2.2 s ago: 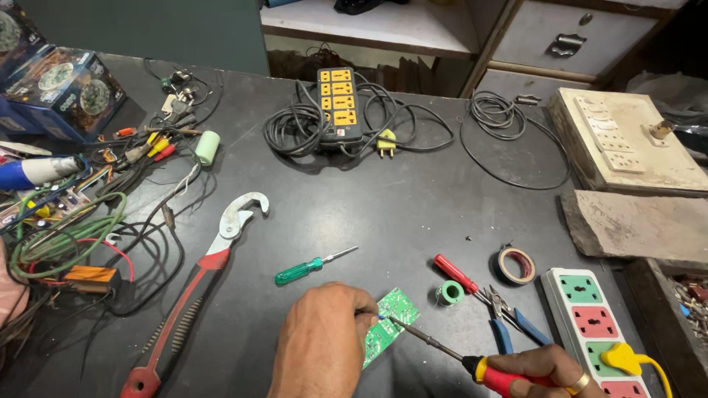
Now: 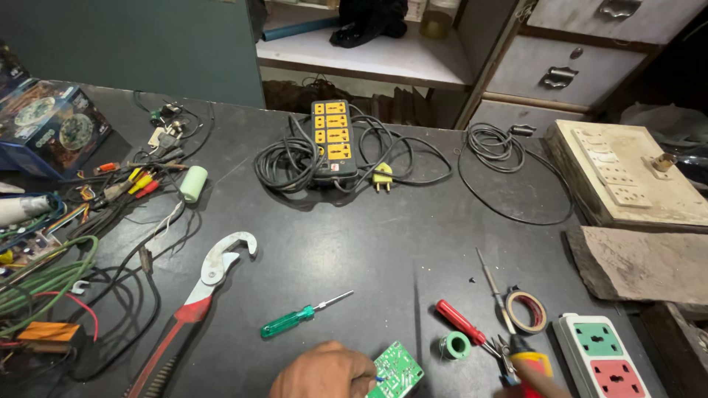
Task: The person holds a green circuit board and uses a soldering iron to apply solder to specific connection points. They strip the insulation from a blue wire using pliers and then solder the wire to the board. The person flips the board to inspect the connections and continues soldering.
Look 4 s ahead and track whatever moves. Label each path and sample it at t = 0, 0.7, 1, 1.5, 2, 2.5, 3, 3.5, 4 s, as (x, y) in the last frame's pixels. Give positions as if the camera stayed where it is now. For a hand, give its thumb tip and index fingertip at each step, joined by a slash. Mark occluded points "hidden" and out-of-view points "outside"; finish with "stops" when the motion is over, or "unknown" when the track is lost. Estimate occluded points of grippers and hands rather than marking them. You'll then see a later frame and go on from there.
green circuit board: (393, 374) (395, 388) (384, 396) outside (377, 390) stops
red and yellow soldering iron: (529, 359) (444, 349) (454, 342) (441, 342) (564, 319) (560, 320) (546, 323) (541, 352) (534, 389)
short blue wire: (378, 379) (372, 379) (369, 379) (378, 380) (393, 379) (398, 372) (383, 365) stops
left hand: (372, 384)/(375, 371) (377, 390)/(374, 379) outside/(308, 329) (344, 381)/(343, 334) outside/(381, 387) (390, 390)/(384, 375) (379, 381)/(373, 366) stops
right hand: (504, 381)/(517, 368) outside/(422, 379) outside/(435, 372) outside/(424, 374) (554, 364)/(558, 338) (592, 370)/(548, 339) (594, 360)/(568, 329) (597, 372)/(566, 354) (578, 389)/(565, 383)

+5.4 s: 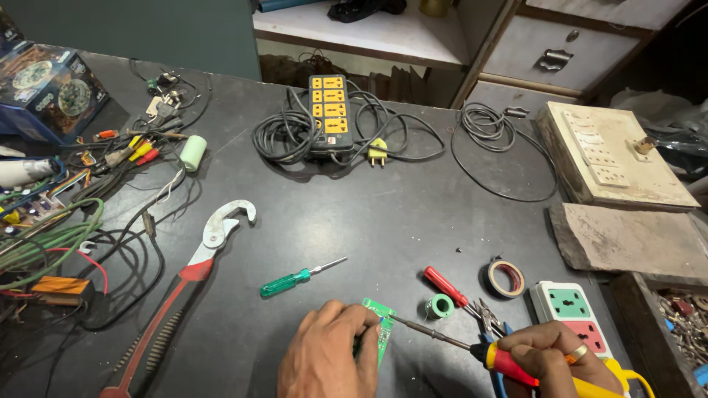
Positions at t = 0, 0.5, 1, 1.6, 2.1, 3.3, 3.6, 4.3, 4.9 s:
green circuit board: (374, 335) (375, 333) (378, 333) (379, 334) (380, 334) (380, 333) (379, 333) (377, 334) (362, 368)
red and yellow soldering iron: (491, 356) (491, 356) (490, 357) (490, 359) (489, 360) (492, 357) (488, 359) (600, 306) outside
short blue wire: hidden hidden hidden hidden hidden hidden hidden (380, 326) (372, 357)
left hand: (374, 333)/(371, 318) (373, 335)/(373, 316) (375, 336)/(374, 321) (375, 335)/(375, 322) (374, 337)/(376, 322) (374, 335)/(378, 319) (375, 336)/(376, 319) (371, 336)/(370, 318) (322, 291)/(309, 282)
right hand: (526, 354)/(520, 348) (525, 352)/(517, 349) (525, 355)/(517, 352) (525, 349)/(516, 349) (525, 354)/(514, 353) (529, 356)/(517, 349) (520, 351)/(511, 345) (638, 307)/(595, 301) outside

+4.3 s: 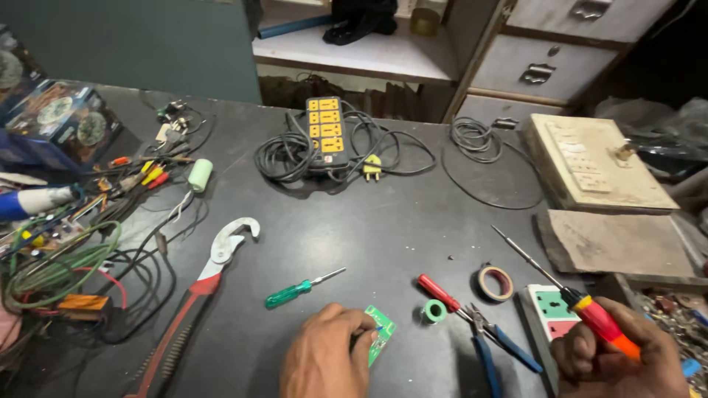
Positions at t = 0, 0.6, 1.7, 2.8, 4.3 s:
green circuit board: (375, 336) (361, 367) (414, 332) (400, 326) (391, 334)
red and yellow soldering iron: (582, 304) outside outside stops
short blue wire: (378, 328) (370, 357) hidden hidden hidden
left hand: (370, 339)/(369, 322) (322, 295)/(310, 288) (400, 364)/(428, 338) (357, 326)/(375, 321) (357, 323)/(366, 321)
right hand: (623, 305)/(584, 300) outside (451, 324)/(437, 290) (459, 314)/(441, 299) (446, 315)/(434, 306)

